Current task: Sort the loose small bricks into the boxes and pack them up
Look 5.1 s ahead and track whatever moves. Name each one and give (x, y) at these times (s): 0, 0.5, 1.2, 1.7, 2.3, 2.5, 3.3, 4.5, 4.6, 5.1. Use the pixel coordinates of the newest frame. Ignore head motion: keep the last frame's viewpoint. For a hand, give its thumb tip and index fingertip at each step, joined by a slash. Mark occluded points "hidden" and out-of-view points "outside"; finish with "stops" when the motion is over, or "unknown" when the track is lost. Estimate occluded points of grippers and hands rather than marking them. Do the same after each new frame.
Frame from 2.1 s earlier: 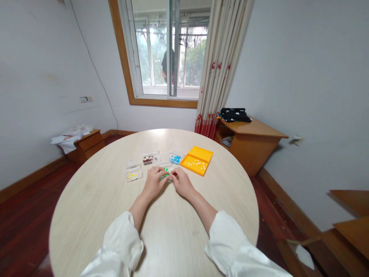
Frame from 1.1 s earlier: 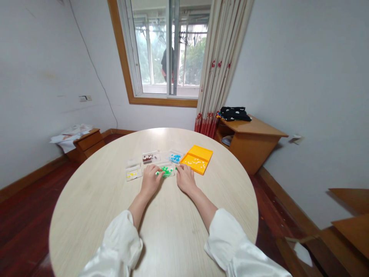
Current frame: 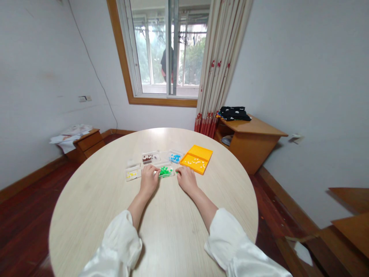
left hand: (158, 170)/(159, 172) (158, 170)/(160, 171) (158, 170)/(160, 171) (166, 172)/(166, 171) (167, 173)/(168, 173) (167, 174)/(169, 173) (158, 168)/(158, 172) (157, 168)/(158, 169) (157, 168)/(159, 167) (156, 171)/(158, 168)
right hand: (179, 173)/(175, 172) (179, 173)/(175, 172) (179, 170)/(174, 162) (172, 172)/(167, 161) (170, 174)/(165, 163) (170, 174)/(165, 164) (171, 175)/(165, 169) (172, 173)/(167, 169) (172, 172)/(167, 169) (173, 176)/(169, 171)

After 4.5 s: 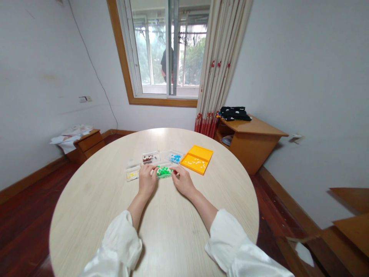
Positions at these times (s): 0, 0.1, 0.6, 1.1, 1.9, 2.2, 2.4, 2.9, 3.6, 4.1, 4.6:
clear box of green bricks: (164, 172) (164, 172) (164, 171) (164, 172) (161, 173) (160, 174) (160, 174) (161, 172) (161, 173) (162, 179) (161, 181)
left hand: (157, 168)/(158, 170) (158, 168)/(159, 168) (156, 171)/(158, 168) (155, 171)/(156, 166) (147, 160)/(153, 161) (145, 162)/(153, 163) (148, 162)/(153, 165) (152, 164)/(155, 160) (151, 164)/(155, 164) (155, 167)/(159, 165) (159, 168)/(162, 165)

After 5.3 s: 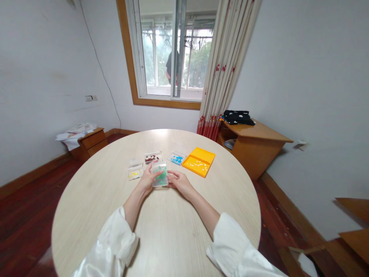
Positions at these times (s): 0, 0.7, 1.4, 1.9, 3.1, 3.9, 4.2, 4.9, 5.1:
clear box of green bricks: (160, 176) (161, 178) (162, 177) (167, 173) (161, 177) stops
orange hinged box: (199, 162) (199, 162) (199, 162) (199, 162) (199, 162) (193, 170) (194, 171) (195, 174) (192, 176)
left hand: (164, 171)/(158, 160) (167, 174)/(161, 162) (163, 168)/(160, 163) (149, 168)/(151, 168) stops
right hand: (165, 175)/(165, 172) (164, 178)/(166, 176) (166, 175)/(168, 173) (172, 171)/(175, 167) (183, 176)/(186, 163) (205, 166)/(212, 161) unknown

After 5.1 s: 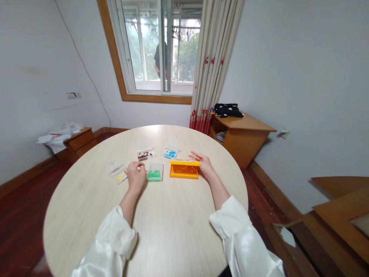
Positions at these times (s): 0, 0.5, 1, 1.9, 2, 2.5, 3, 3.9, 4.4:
clear box of green bricks: (155, 172) (155, 172) (157, 171) (168, 168) (173, 164) (196, 160) (196, 160) (199, 160) (202, 161)
orange hinged box: (184, 168) (182, 168) (191, 167) (197, 167) stops
left hand: (141, 166)/(145, 166) (142, 166)/(146, 167) (162, 171)/(157, 167) (169, 176)/(169, 159) (169, 177)/(167, 158) (165, 174)/(164, 158) (164, 173)/(163, 158) (163, 173)/(162, 158) (160, 173)/(163, 173)
right hand: (193, 162)/(190, 153) (190, 159)/(184, 158) (177, 170)/(176, 164) (173, 163)/(172, 153) (180, 159)/(179, 149) (205, 155)/(206, 153) (191, 161)/(195, 151) (198, 163)/(197, 154) (182, 159)/(180, 155)

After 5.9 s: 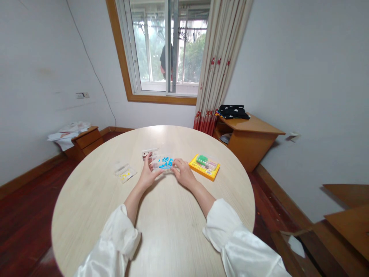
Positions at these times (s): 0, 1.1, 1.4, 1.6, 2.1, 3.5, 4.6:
clear box of blue bricks: (164, 162) (165, 167) (166, 167) (166, 166) (165, 171) (207, 154) (208, 156)
left hand: (163, 170)/(151, 153) (164, 169)/(156, 164) (164, 168)/(156, 164) (164, 169)/(156, 164) (167, 174)/(160, 166) (164, 169)/(159, 160) (164, 168)/(159, 160)
right hand: (172, 168)/(171, 167) (172, 169)/(167, 163) (170, 170)/(167, 165) (170, 170)/(167, 166) (164, 177)/(161, 167) (203, 153)/(204, 149) (203, 160)/(208, 148)

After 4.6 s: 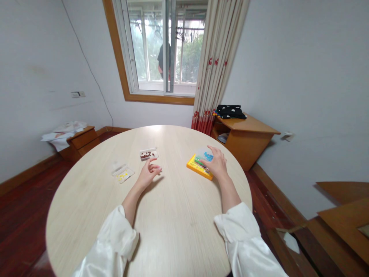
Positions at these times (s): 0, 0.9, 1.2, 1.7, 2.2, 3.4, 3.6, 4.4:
clear box of brown bricks: (149, 154) (149, 154) (149, 154) (148, 154) (154, 161) (161, 167) stops
left hand: (162, 168)/(157, 160) (161, 168)/(157, 160) (156, 165)/(154, 162) (150, 166)/(150, 161) (152, 165)/(153, 165) (158, 171)/(157, 160) stops

